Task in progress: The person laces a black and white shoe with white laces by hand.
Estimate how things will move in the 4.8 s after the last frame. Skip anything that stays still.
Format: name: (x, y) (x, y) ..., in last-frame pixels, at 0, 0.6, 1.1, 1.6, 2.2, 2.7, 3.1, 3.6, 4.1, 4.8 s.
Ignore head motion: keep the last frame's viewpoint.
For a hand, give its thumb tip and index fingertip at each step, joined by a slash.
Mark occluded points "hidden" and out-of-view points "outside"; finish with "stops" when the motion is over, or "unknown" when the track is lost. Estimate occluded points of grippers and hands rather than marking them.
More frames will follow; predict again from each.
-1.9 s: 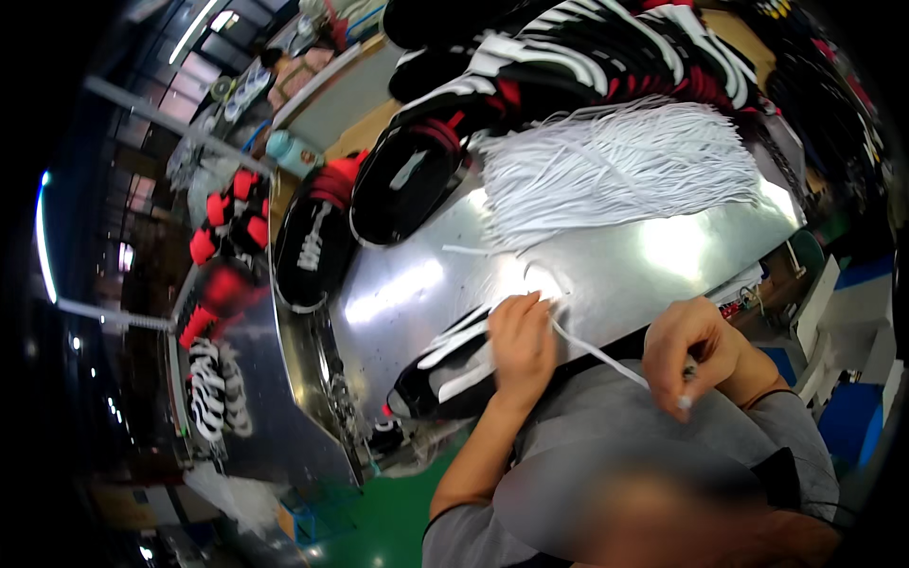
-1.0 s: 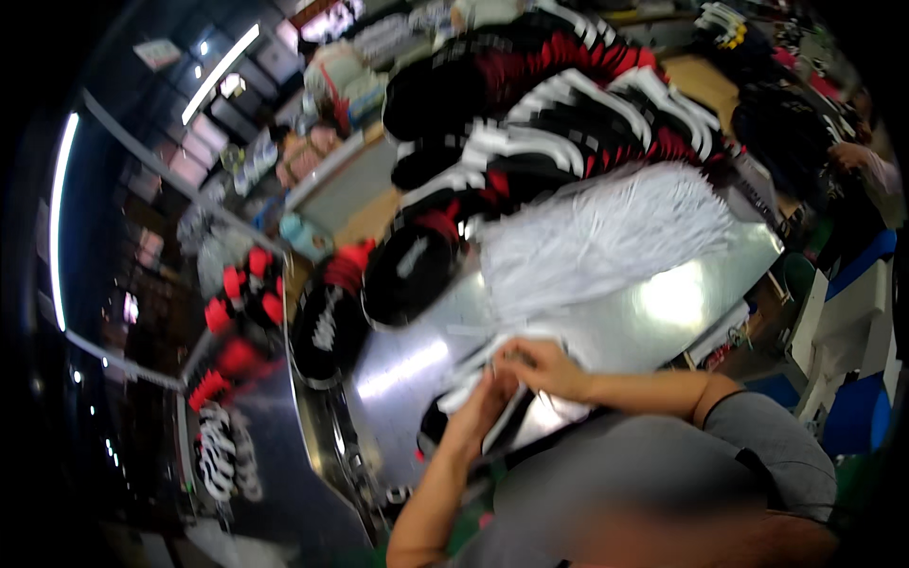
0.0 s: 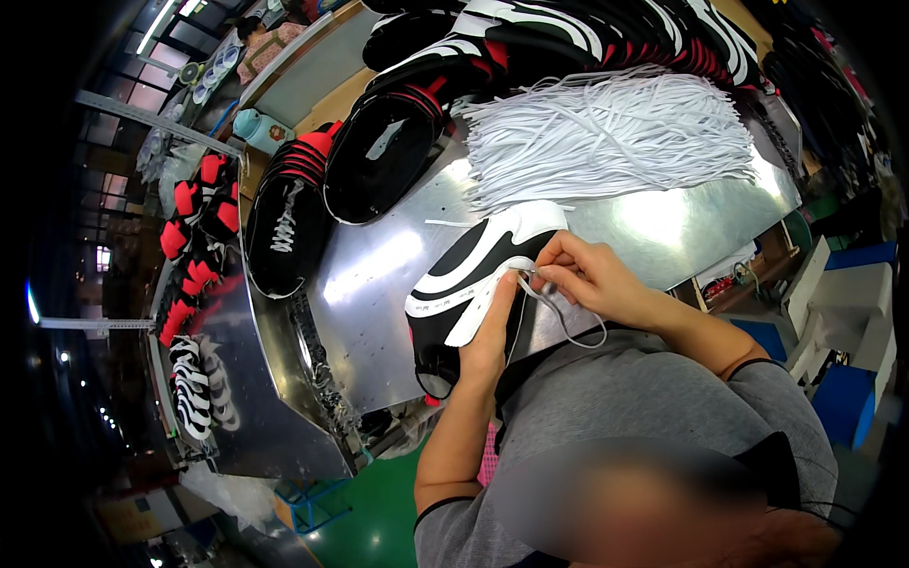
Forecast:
black and white shoe upper: (472, 287) (467, 285) (472, 269) (473, 268) (491, 265) (506, 285) (510, 291) (510, 283) (504, 277) (489, 274)
white shoelace: (554, 308) (544, 306) (529, 289) (536, 284) (560, 290) (530, 253) (527, 250) (515, 264) (514, 253) (548, 314)
small lacing awl: (543, 270) hidden hidden (546, 264) (640, 308) (532, 212) (527, 214) (557, 281) (573, 263) (595, 236)
left hand: (511, 275)/(509, 257) (516, 288)/(510, 269) (478, 277)/(484, 270) (509, 295)/(501, 284) (496, 288)/(486, 277) (533, 285)/(517, 281) (533, 280)/(516, 287) (523, 273)/(507, 283) (531, 289)/(527, 275) (533, 290)/(532, 294)
right hand: (544, 273)/(544, 269) (515, 272)/(515, 253) (520, 225)/(532, 190) (520, 281)/(534, 285) (619, 332)/(619, 326) (511, 230)/(504, 224) (509, 225)/(506, 213) (556, 287)/(563, 282) (543, 284)/(543, 267) (558, 260)/(565, 219)

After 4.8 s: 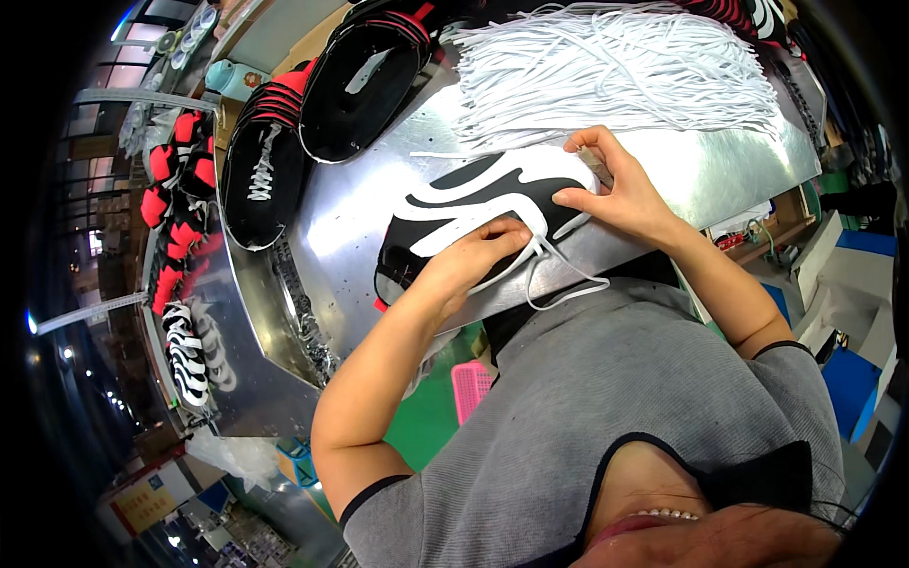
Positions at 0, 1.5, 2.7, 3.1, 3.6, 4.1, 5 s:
black and white shoe upper: (480, 213) (505, 203) (498, 225) (510, 221) (518, 225) (515, 225) (518, 205)
white shoelace: (547, 258) (467, 233) (522, 219) (543, 212) (524, 224) (543, 218) (541, 202)
small lacing awl: (602, 173) (617, 151) (535, 186) (539, 190) hidden hidden (558, 232)
left hand: (531, 231)/(530, 236) (372, 264)/(371, 267) (510, 193)/(500, 187) (516, 202)/(503, 192) (514, 202)/(514, 219) (529, 202)/(518, 184) (522, 235)/(501, 222)
right hand: (559, 198)/(567, 153) (583, 162)/(605, 155) (518, 205)/(523, 171) (542, 193)/(550, 191) (519, 201)/(520, 196) (526, 164)/(520, 157) (566, 239)/(564, 225)

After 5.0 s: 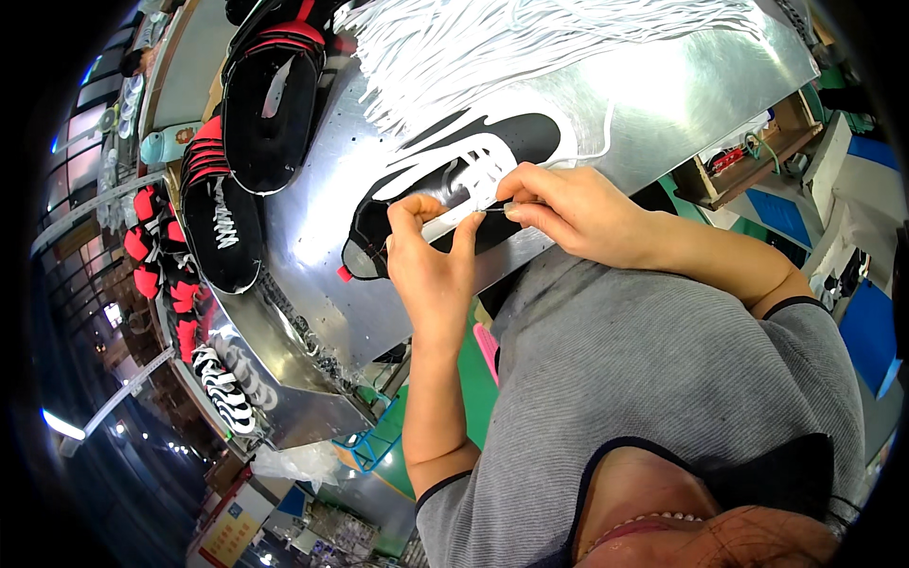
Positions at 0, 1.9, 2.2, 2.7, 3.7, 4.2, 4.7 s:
black and white shoe upper: (457, 185) (459, 234) (461, 227) (455, 212) (449, 165) (442, 174) (439, 173)
white shoelace: (483, 173) (490, 219) (498, 225) (474, 198) (478, 160) (466, 160) (459, 143)
small lacing awl: (504, 207) (464, 172) (483, 198) (473, 170) (548, 157) (517, 147) (500, 130)
left hand: (471, 216)/(444, 209) (460, 213)/(424, 202) (465, 213)/(429, 201) (445, 206)/(409, 180) (480, 198)/(465, 196) (465, 196)/(453, 180) (484, 184)/(457, 183)
right hand: (515, 214)/(511, 196) (448, 195)/(445, 180) (491, 206)/(493, 192) (474, 182)/(475, 162) (515, 184)/(524, 175) (492, 166)/(495, 159) (476, 140)/(475, 119)

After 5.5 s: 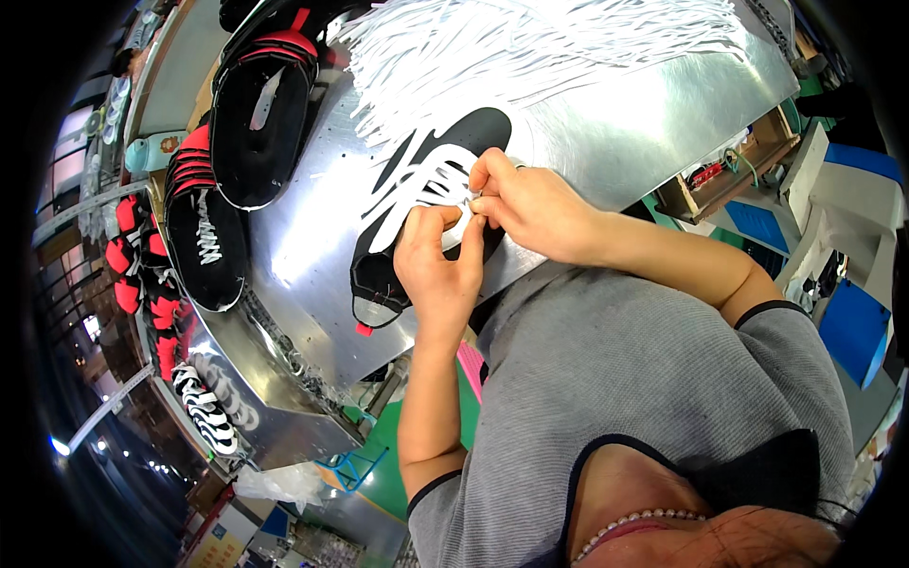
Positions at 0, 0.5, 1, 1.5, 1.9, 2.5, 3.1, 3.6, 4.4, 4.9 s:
black and white shoe upper: (433, 199) (434, 225) (448, 212) (451, 232) (453, 225) (447, 235) (450, 234) (452, 228) (452, 221) (451, 200)
white shoelace: (447, 185) (438, 230) (493, 212) (485, 218) (489, 222) (452, 232) (446, 216) (470, 216) (452, 225) (461, 193)
small lacing awl: (480, 196) (477, 188) (473, 180) (470, 171) (484, 198) hidden hidden hidden hidden (496, 245)
left hand: (480, 220)/(460, 221) (467, 248)/(466, 246) (484, 251)/(476, 246) (459, 209)/(410, 193) (467, 211)/(426, 199) (429, 226)/(416, 206) (415, 228)/(402, 207) (424, 220)/(412, 197) (442, 227)/(403, 195) (416, 198)/(398, 179)
right hand: (484, 205)/(492, 189) (486, 219)/(466, 211) unknown

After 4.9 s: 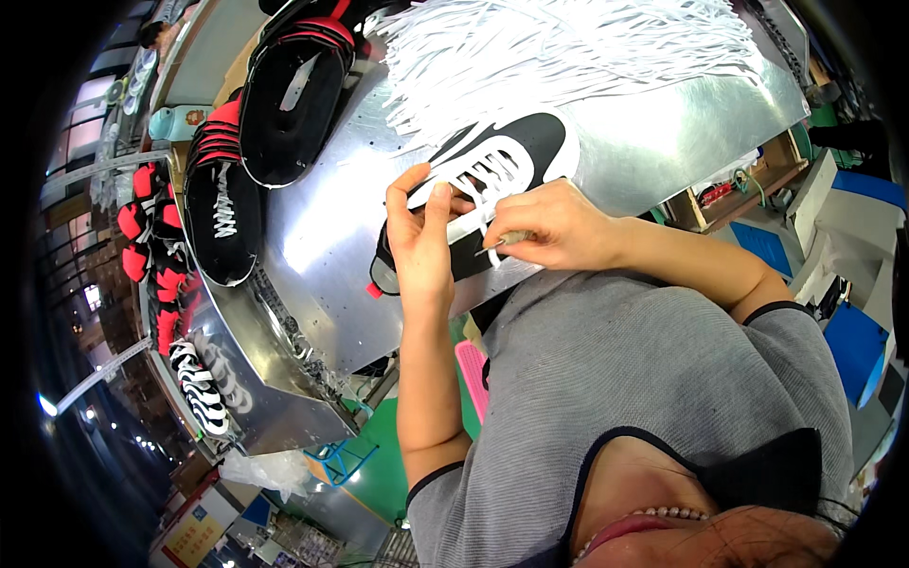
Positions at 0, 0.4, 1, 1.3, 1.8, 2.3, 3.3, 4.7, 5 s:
black and white shoe upper: (476, 192) (475, 195) (469, 200) (475, 197) (469, 193) (478, 198) (478, 203) (520, 230) (527, 235)
white shoelace: (487, 185) (486, 184) (482, 190) (487, 181) (481, 177) (500, 184) (496, 193) (559, 230) (559, 226)
small lacing awl: (516, 237) (525, 218) (521, 205) (516, 219) (514, 219) (536, 204) (525, 222) (525, 149) (521, 147)
left hand: (444, 185)/(426, 167) (475, 244)/(458, 226) (487, 228)/(466, 220) (488, 230)/(472, 220) (487, 230)/(473, 219) (490, 234)/(482, 215) (493, 233)/(482, 215) (547, 282)/(543, 263) (523, 256)/(540, 255)
right hand: (513, 268)/(502, 263) (506, 234)/(514, 229) (506, 216)/(511, 204) (520, 223)/(531, 218) (518, 222)/(530, 220) (544, 213)/(551, 207) (530, 224)/(542, 225) (524, 155)/(523, 149) (518, 154)/(518, 151)

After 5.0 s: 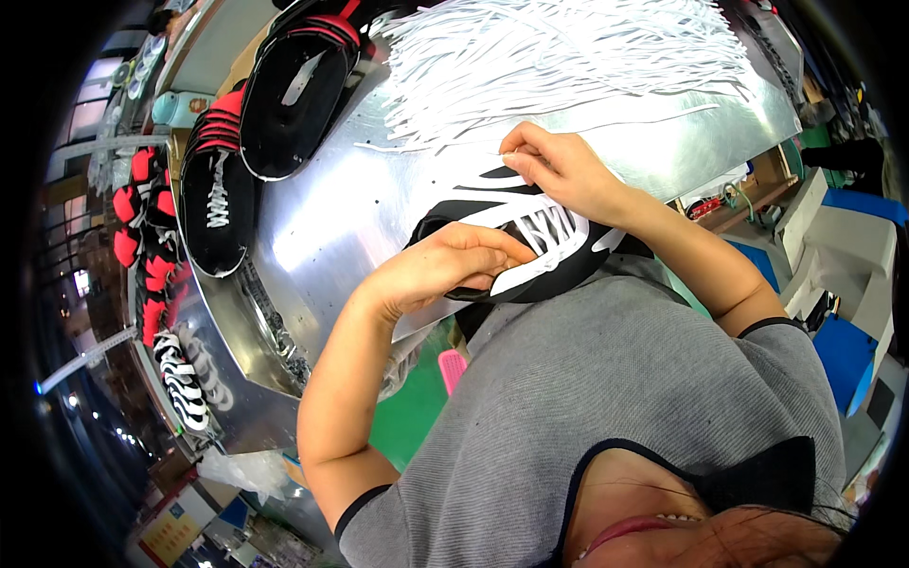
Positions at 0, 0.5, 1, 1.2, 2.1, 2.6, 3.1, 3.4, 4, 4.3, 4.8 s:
black and white shoe upper: (514, 239) (515, 240) (443, 293) (383, 287) (219, 201) stops
white shoelace: (547, 230) (530, 234) (475, 249) (421, 249) (217, 195) stops
small lacing awl: (513, 153) (514, 151) (451, 197) (393, 199) (366, 257) (565, 195) (427, 194) (457, 191) (487, 223) (474, 217) hidden
black and white shoe upper: (294, 105) (294, 105) (294, 105) (294, 105) (296, 97) (383, 284) (401, 293) (394, 245) (406, 253) (400, 254) (395, 248)
white shoelace: hidden hidden hidden hidden (350, 289) (534, 254) (477, 254) (492, 256) (468, 267) (481, 255) (485, 252)
left hand: (510, 260)/(527, 260) (462, 284)/(480, 267) (398, 356)/(418, 301) (356, 337)/(332, 281) (278, 153)/(268, 164) (496, 200)/(486, 183) (386, 256)/(392, 259) (387, 208)/(433, 201) (428, 222)/(449, 226) (439, 226)/(452, 229) (459, 237)/(462, 217)
right hand: (510, 161)/(510, 158) (509, 157)/(510, 153) (430, 214)/(428, 206) (383, 208)/(377, 198) (367, 304)/(353, 295) (559, 222)/(559, 225) (414, 215)/(408, 204) (436, 211)/(426, 186) (469, 238)/(472, 207) (478, 222)/(482, 212) (485, 208)/(485, 190)

